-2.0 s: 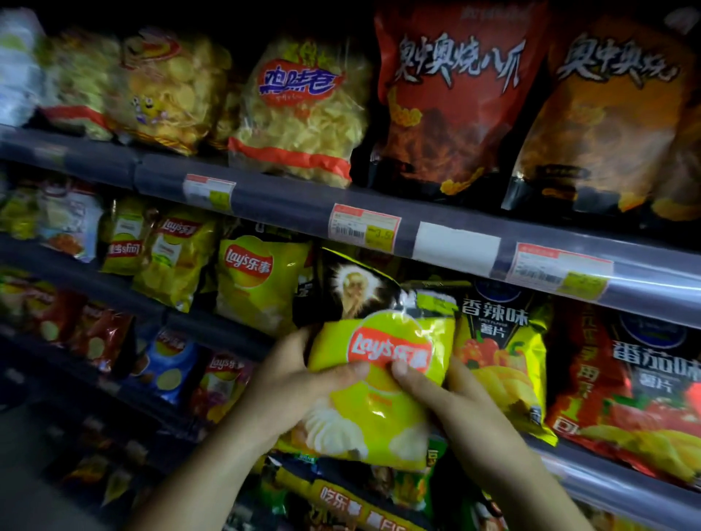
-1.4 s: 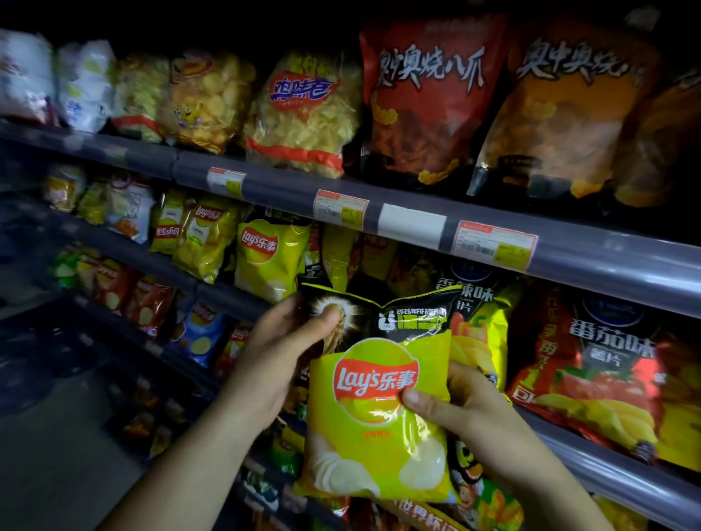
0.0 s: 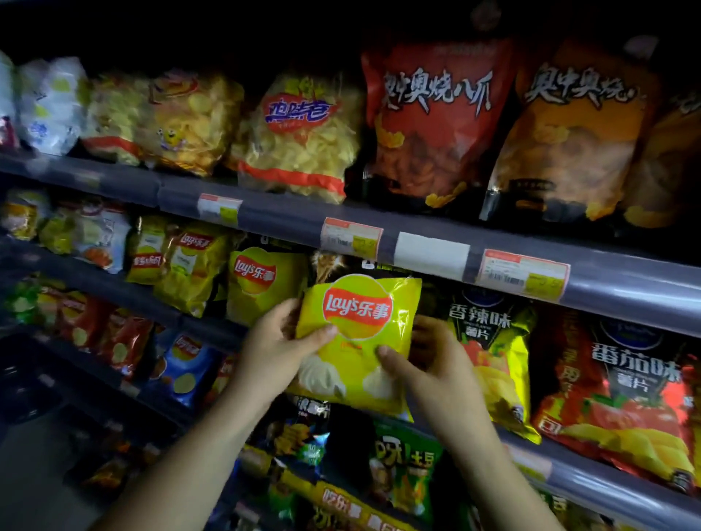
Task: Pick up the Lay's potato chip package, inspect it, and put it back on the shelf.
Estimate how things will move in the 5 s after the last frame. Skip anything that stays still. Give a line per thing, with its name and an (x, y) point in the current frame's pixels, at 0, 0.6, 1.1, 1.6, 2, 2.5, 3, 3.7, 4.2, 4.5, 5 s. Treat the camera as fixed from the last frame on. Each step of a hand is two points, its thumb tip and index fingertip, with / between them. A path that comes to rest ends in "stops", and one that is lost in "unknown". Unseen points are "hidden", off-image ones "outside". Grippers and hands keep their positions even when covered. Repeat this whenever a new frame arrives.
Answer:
large yellow Lay's bag with black top: (356, 334) (381, 318) (385, 327) stops
large yellow Lay's bag with black top: (263, 282) (263, 282) (263, 282) (241, 303) (237, 359) (224, 360) (261, 391) (279, 310) (279, 289) (272, 289) (278, 291)
left hand: (332, 332)/(327, 313) (359, 307)/(344, 301) (241, 282)/(226, 265) (223, 295)/(229, 288) (192, 371)/(211, 347) (200, 305)/(203, 288) (208, 289)/(226, 299) (240, 324)/(243, 307) (271, 313)/(258, 290) (256, 312)/(231, 279) (174, 254)/(161, 246)
right hand: (376, 352)/(402, 326) (365, 336)/(392, 315) (268, 293)/(294, 286) (247, 296)/(254, 294) (240, 359)/(246, 342) (225, 337)/(238, 328) (287, 307)/(269, 314) (275, 306)/(296, 299) (282, 296)/(306, 281) (270, 301)/(301, 274) (172, 302)/(194, 265)

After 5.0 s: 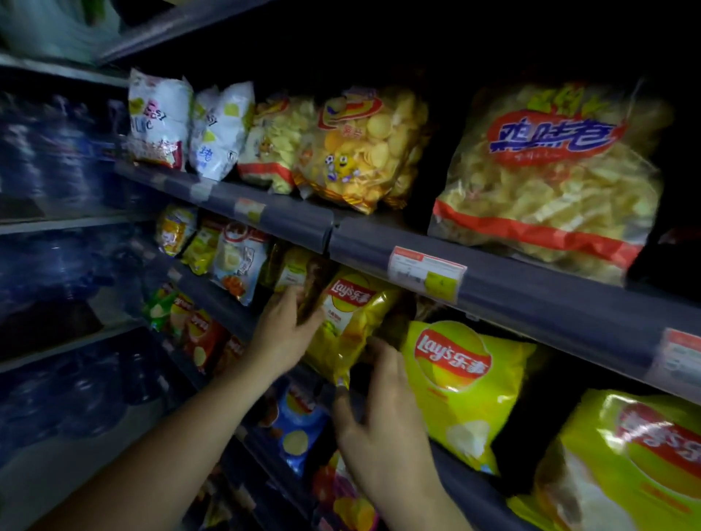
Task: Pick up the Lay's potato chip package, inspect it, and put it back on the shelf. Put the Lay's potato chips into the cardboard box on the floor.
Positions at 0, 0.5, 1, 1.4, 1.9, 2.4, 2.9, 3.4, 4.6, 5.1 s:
small yellow Lay's classic bag: (347, 323) (328, 317) (314, 349) (295, 358) (300, 363) (343, 315) (355, 318) stops
small yellow Lay's classic bag: (294, 274) (294, 274) (294, 274) (294, 274) (294, 274) (294, 274) (294, 274) (283, 287) (163, 392) outside
left hand: (325, 306)/(307, 291) (319, 291)/(335, 286) (287, 317)/(315, 307) (305, 301)/(311, 302) (307, 281)/(320, 292) (325, 328)/(328, 298) (318, 317)/(320, 292) (284, 267)/(294, 240) (197, 365)/(194, 363) outside
right hand: (336, 389)/(362, 334) (330, 307)/(356, 294) (303, 349)/(333, 340) (318, 332)/(322, 329) (286, 343)/(323, 336) (332, 304)/(368, 302) (318, 342)/(344, 301) (296, 261)/(315, 252) unknown

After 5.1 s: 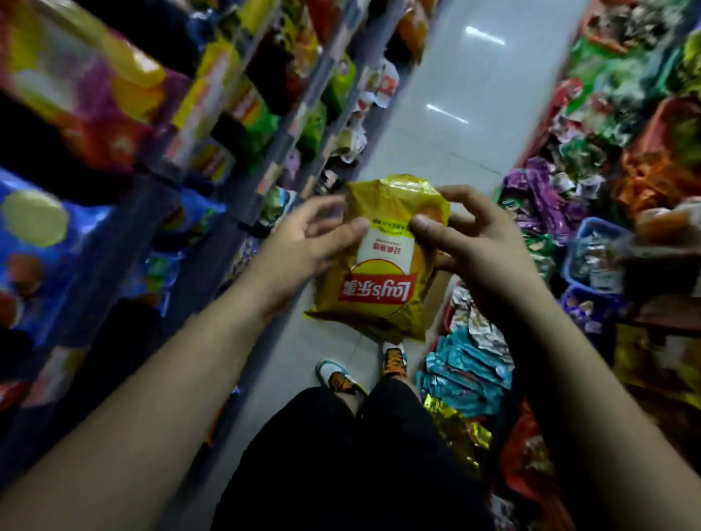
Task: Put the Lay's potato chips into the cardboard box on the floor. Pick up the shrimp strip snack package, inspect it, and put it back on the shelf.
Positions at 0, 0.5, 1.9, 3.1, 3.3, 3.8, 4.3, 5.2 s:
small yellow Lay's classic bag: (381, 257) (389, 267) (360, 287) hidden hidden hidden hidden hidden
left hand: (368, 227)/(361, 203) (390, 252)/(379, 253) (278, 249)/(258, 221) unknown
right hand: (411, 226)/(421, 203) (392, 261)/(404, 259) (337, 240)/(346, 215) unknown

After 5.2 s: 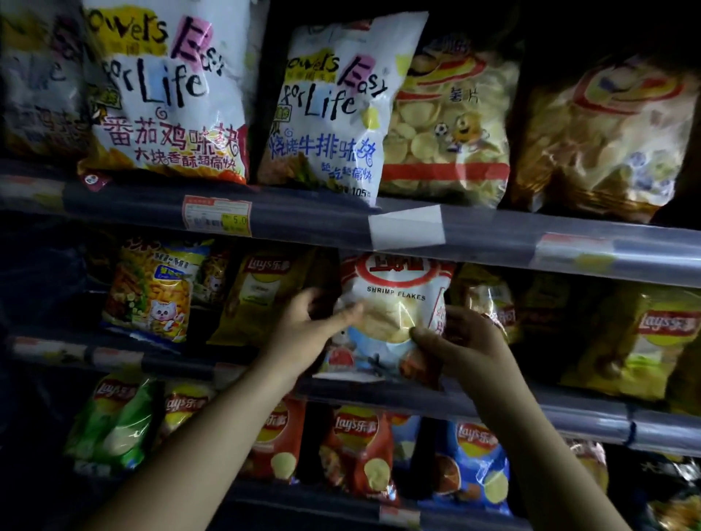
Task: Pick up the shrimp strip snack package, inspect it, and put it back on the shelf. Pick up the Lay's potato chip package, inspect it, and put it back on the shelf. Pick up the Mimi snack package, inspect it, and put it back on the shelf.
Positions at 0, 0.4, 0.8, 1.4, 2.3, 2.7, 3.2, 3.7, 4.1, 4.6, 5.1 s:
small yellow Lay's classic bag: (260, 296) (260, 296) (260, 296) (255, 308) (209, 351) (239, 377) (261, 309) (276, 298) (265, 293) stops
yellow and blue Mimi snack bag: (156, 290) (156, 290) (156, 290) (156, 290) (156, 290) (156, 290) (156, 290) (156, 290) (156, 290) (117, 307) (114, 348)
left hand: (367, 308)/(346, 292) (363, 336)/(334, 301) (307, 307)/(297, 290) (253, 321)/(241, 303) (204, 271)/(208, 280) (212, 275)/(222, 287) (237, 294)/(239, 285) (264, 306)/(259, 296) (112, 264)/(95, 248) (84, 295)/(99, 280) (12, 322)/(95, 303)
right hand: (409, 333)/(422, 317) (408, 336)/(420, 329) (441, 318)/(453, 307) (249, 300)/(281, 296) (250, 273)/(237, 285) (280, 277)/(272, 299) (253, 284)/(278, 272) (281, 314)/(293, 294) (184, 298)/(199, 282) (97, 293)/(127, 292) (101, 332)/(133, 335)

